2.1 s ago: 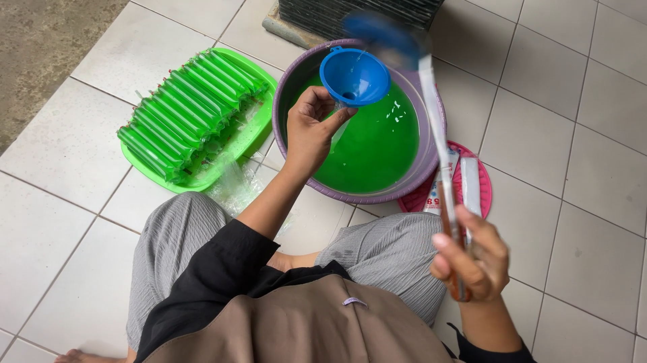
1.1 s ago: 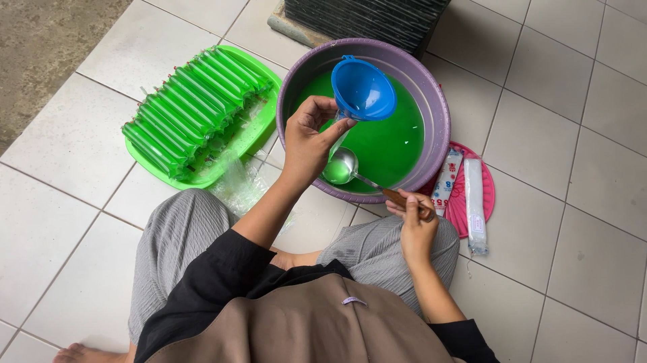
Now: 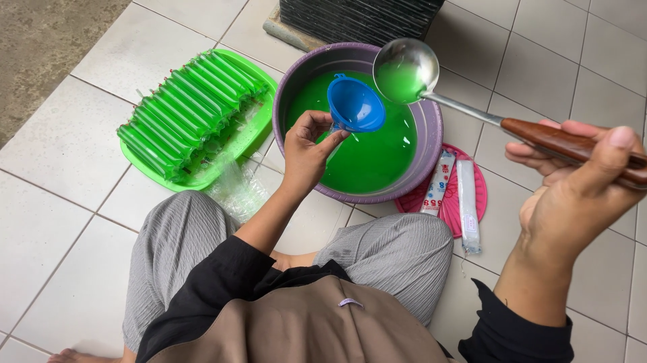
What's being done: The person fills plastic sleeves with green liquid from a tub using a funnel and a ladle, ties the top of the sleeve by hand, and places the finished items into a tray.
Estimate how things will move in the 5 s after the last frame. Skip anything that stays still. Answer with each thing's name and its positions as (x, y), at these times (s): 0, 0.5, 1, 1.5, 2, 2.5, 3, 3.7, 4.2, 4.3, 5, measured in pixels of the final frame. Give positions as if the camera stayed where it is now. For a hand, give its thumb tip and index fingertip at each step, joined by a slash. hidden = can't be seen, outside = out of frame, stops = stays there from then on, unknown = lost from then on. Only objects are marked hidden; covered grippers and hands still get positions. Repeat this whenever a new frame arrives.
blue plastic funnel: (356, 105) (363, 106) (361, 104) (359, 99) (357, 80) (354, 83) (356, 84) (353, 88) (362, 92) (364, 92) (361, 99)
metal ladle with wooden handle: (480, 115) (477, 115) (467, 122) (454, 133) (493, 134) (377, 175) (373, 183) (462, 135) (500, 93) (497, 93) (478, 103)
left hand: (347, 133)/(334, 122) (361, 123)/(349, 113) (359, 118)/(345, 108) (357, 113)/(344, 104) (353, 111)/(339, 101) (349, 112)/(335, 101) (351, 112)/(336, 100) (345, 118)/(330, 107) (352, 120)/(340, 112) (354, 120)/(340, 111) (353, 115)/(341, 107)
right hand: (629, 133)/(569, 133) (640, 147)/(578, 140) (596, 183)/(556, 169) (519, 249)/(512, 208) (508, 253)/(509, 218) (396, 199)/(392, 196) (416, 191)/(405, 191) (554, 141)/(530, 145) outside/(597, 101) outside/(596, 100) (637, 118)/(578, 119)

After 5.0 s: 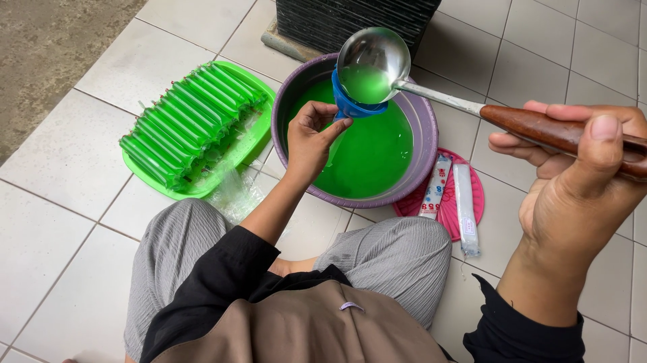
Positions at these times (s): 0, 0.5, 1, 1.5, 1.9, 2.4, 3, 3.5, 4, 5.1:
blue plastic funnel: (356, 106) (355, 103) (343, 99) (331, 113) (332, 128) (334, 144) (334, 150) (341, 154) (335, 154) (410, 138)
metal ladle with wooden handle: (465, 106) (468, 105) (438, 133) (397, 169) (398, 183) (400, 181) (402, 182) (399, 175) stops
plastic sleeve of green liquid: (334, 149) (333, 149) (323, 153) (314, 166) (322, 174) (321, 188) (321, 190) (324, 192) (317, 194) (335, 186)
left hand: (349, 121)/(337, 113) (348, 121)/(336, 112) (335, 128)/(321, 120) (324, 144)/(307, 133) (327, 157)/(313, 145) (327, 172)/(314, 161) (328, 175)/(314, 165) (331, 180)/(319, 168) (325, 180)/(313, 168) (341, 170)/(338, 170)
right hand: (610, 116)/(559, 119) (616, 113)/(561, 118) (512, 140)/(495, 143) (396, 206)/(396, 196) (386, 231)/(383, 220) (421, 185)/(415, 185) (421, 179)/(429, 181) (396, 188)/(420, 162) (393, 179)/(404, 167) (422, 156)/(434, 128)

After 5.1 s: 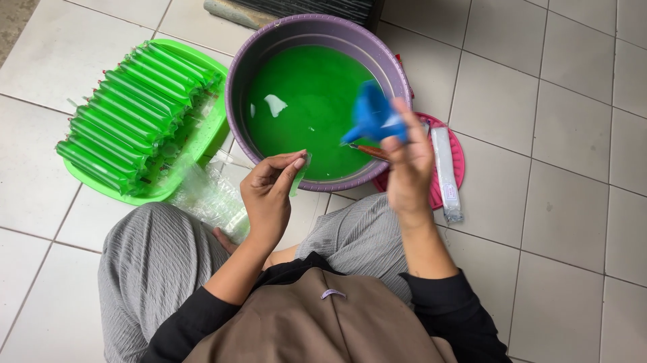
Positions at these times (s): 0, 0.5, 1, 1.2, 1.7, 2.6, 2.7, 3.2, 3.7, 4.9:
blue plastic funnel: (375, 116) (432, 185) stops
plastic sleeve of green liquid: (298, 178) (304, 129) (309, 140) (307, 163) (313, 156) (328, 195) (327, 201) (320, 201) (321, 200) (315, 210)
left hand: (303, 159)/(300, 160) (307, 128)/(304, 127) (319, 126)/(314, 119) (319, 135)/(313, 127) (315, 140)/(314, 119) (319, 123)/(325, 136) (315, 137)/(320, 148) (306, 145)/(312, 155) (299, 142)/(306, 149) (308, 153)/(319, 160)
right hand: (389, 136)/(402, 100) (431, 178)/(452, 184) (345, 138)/(345, 120) (320, 137)/(320, 127) (320, 133)/(323, 128) (332, 188)/(311, 194) (332, 192)/(302, 198) (314, 217)/(325, 210) (329, 206)/(316, 210) (401, 161)/(407, 159)

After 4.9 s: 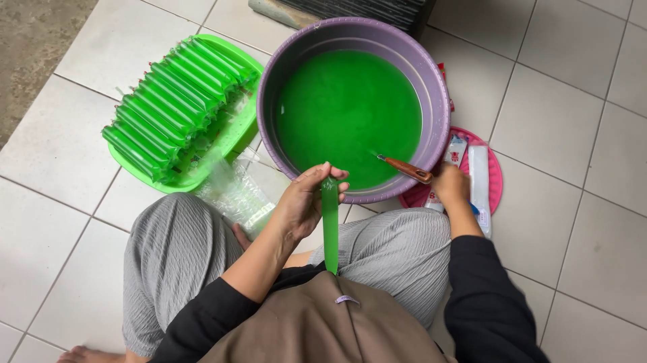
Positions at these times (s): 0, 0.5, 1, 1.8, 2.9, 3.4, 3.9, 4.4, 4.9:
plastic sleeve of green liquid: (331, 224) (324, 241) (315, 237) (520, 326) (376, 197) (458, 189) (426, 219) (422, 244) (351, 228)
red rubber band: hidden (350, 190) (343, 191) hidden hidden hidden hidden hidden (340, 213)
left hand: (330, 164)/(340, 173) (347, 178)/(354, 191) (327, 172)/(337, 182) (470, 260)/(473, 265) (382, 187)/(385, 199) (410, 228)/(415, 242) (414, 287)/(411, 294) (411, 282)/(408, 291) (326, 178)/(338, 186)
right hand: (430, 177)/(437, 175) (354, 187)/(358, 182) (359, 194)/(352, 191) (437, 178)/(433, 202) (425, 211)/(422, 233) (373, 245)/(378, 257) (386, 218)/(386, 244) (357, 236)/(351, 257) (391, 229)/(386, 243)

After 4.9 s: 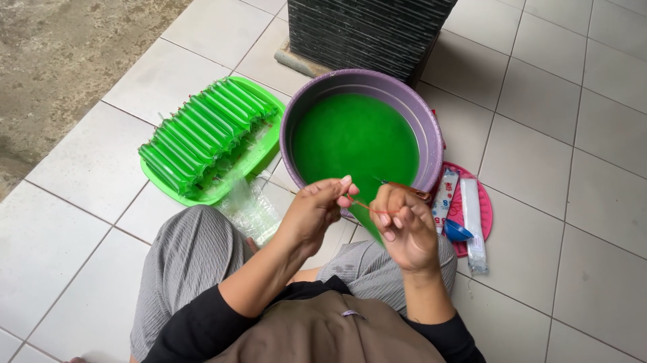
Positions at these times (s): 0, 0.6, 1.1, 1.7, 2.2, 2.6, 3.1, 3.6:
plastic sleeve of green liquid: (368, 222) (356, 224) (347, 220) (333, 216) (341, 223) (355, 238) (338, 233) (333, 219)
red rubber band: (361, 205) (344, 214) (335, 208) (330, 213) (340, 217) (350, 217) (339, 219) hidden
left hand: (349, 178)/(357, 187) (338, 199)/(345, 209) (322, 191)/(331, 201) (325, 195)/(332, 202) (332, 197)/(338, 205) (343, 205)/(346, 211) (336, 203)/(341, 209) (329, 206)/(327, 216)
right hand: (406, 209)/(400, 228) (341, 213)/(345, 204) (335, 211)/(337, 207) (327, 229)/(329, 226) (339, 238)/(350, 233) (343, 223)/(361, 227) (338, 233)/(335, 232) (348, 218)/(339, 212)

